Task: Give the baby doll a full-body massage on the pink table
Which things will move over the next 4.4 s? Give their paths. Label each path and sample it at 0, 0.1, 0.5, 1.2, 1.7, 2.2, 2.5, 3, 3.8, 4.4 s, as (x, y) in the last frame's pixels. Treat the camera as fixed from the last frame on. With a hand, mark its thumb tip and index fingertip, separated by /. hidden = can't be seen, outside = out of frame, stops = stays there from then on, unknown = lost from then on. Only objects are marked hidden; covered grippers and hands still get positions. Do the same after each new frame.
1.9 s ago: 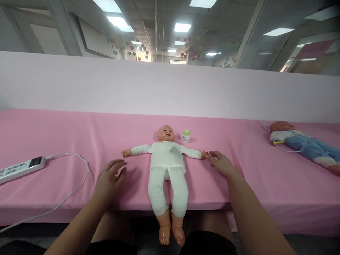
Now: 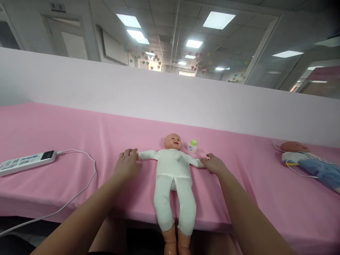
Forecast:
left hand: (139, 162)/(137, 151) (139, 156)/(133, 147) (140, 156)/(134, 154) (161, 152)/(160, 150) (164, 157)/(165, 152) (142, 148)/(142, 147) (143, 143)/(144, 146) (164, 165)/(169, 160) (136, 149)/(139, 149) (168, 166)/(170, 158)
right hand: (201, 158)/(207, 156) (202, 157)/(208, 155) (203, 155)/(207, 155) (197, 152)/(197, 149) (184, 162)/(181, 155) (205, 155)/(207, 159) (206, 150)/(210, 149) (184, 171)/(177, 168) (204, 155)/(205, 156) (184, 168)/(175, 165)

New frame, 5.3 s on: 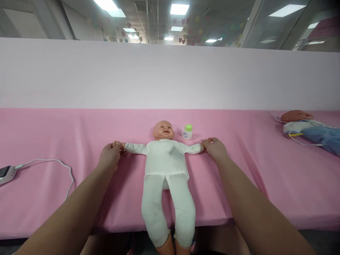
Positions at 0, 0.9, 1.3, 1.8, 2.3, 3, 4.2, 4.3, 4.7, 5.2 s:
left hand: (121, 144)/(121, 147) (147, 150)/(146, 145) (155, 161)/(158, 157) (120, 146)/(120, 146) (123, 146)/(118, 144) (152, 162)/(161, 156) (126, 148)/(122, 148) (125, 145)/(120, 142) (131, 141)/(129, 140) (151, 160)/(158, 153)
right hand: (203, 142)/(206, 142) (185, 149)/(184, 143) (178, 164)/(170, 164) (203, 144)/(206, 143) (202, 141)/(206, 142) (177, 166)/(166, 158) (200, 142)/(207, 138) (200, 141)/(208, 136) (190, 144)/(192, 135) (184, 163)/(170, 159)

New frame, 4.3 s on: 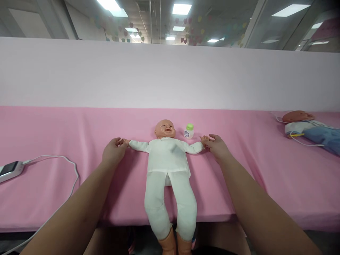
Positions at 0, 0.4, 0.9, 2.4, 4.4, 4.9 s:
left hand: (128, 143)/(123, 140) (134, 139)/(132, 138) (153, 158)/(160, 151) (130, 140)/(129, 141) (141, 234)/(153, 216) (163, 252)/(162, 224)
right hand: (201, 139)/(208, 135) (192, 143)/(193, 134) (185, 161)/(172, 156) (200, 138)/(202, 138) unknown

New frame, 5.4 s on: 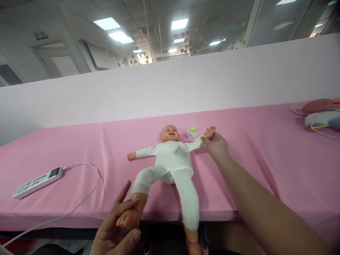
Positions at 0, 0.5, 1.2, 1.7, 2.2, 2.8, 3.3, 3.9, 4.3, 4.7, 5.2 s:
right hand: (201, 139)/(205, 133) (180, 155)/(170, 153) (190, 144)/(188, 137) (204, 142)/(206, 140) (203, 138)/(208, 131) (181, 154)/(173, 147) (181, 154)/(173, 148) (205, 142)/(209, 140) (204, 140)/(209, 134) (179, 152)/(173, 145) (177, 157)/(171, 156)

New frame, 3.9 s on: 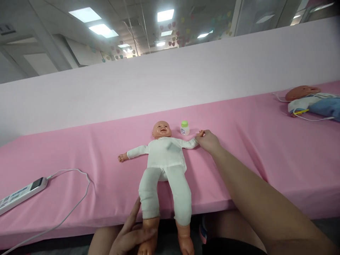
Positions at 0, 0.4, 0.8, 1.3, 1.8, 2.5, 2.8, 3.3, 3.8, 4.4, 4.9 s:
left hand: outside/(149, 232) (150, 254)/(150, 230) (146, 204)/(144, 183) (155, 158)/(155, 148) (131, 209)/(131, 188) (134, 236)/(134, 210) (143, 188)/(141, 170) (159, 160)/(159, 155) (147, 184)/(144, 167) (148, 245)/(147, 219) (148, 210)/(145, 187)
right hand: (197, 136)/(201, 134) (196, 134)/(200, 128) (171, 149)/(165, 142) (169, 153)/(163, 154) (195, 131)/(199, 125) (197, 137)/(206, 127) (187, 135)/(192, 122) (169, 155)/(166, 159) (183, 139)/(183, 129) (198, 140)/(206, 129) (183, 139)/(186, 125)

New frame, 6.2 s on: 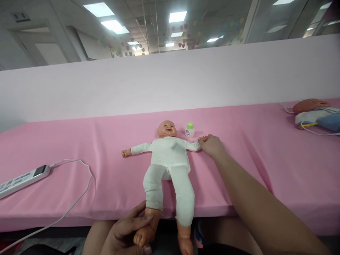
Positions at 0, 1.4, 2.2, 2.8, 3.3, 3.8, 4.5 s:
left hand: (153, 250)/(150, 218) (163, 174)/(160, 159) (147, 228)/(146, 205) (144, 209)/(142, 188) (147, 175)/(147, 160) (156, 161)/(155, 152) unknown
right hand: (200, 140)/(205, 140) (179, 152)/(173, 144) (198, 140)/(199, 143) (193, 140)/(194, 135) (183, 147)/(178, 140) (178, 155)/(172, 155) unknown

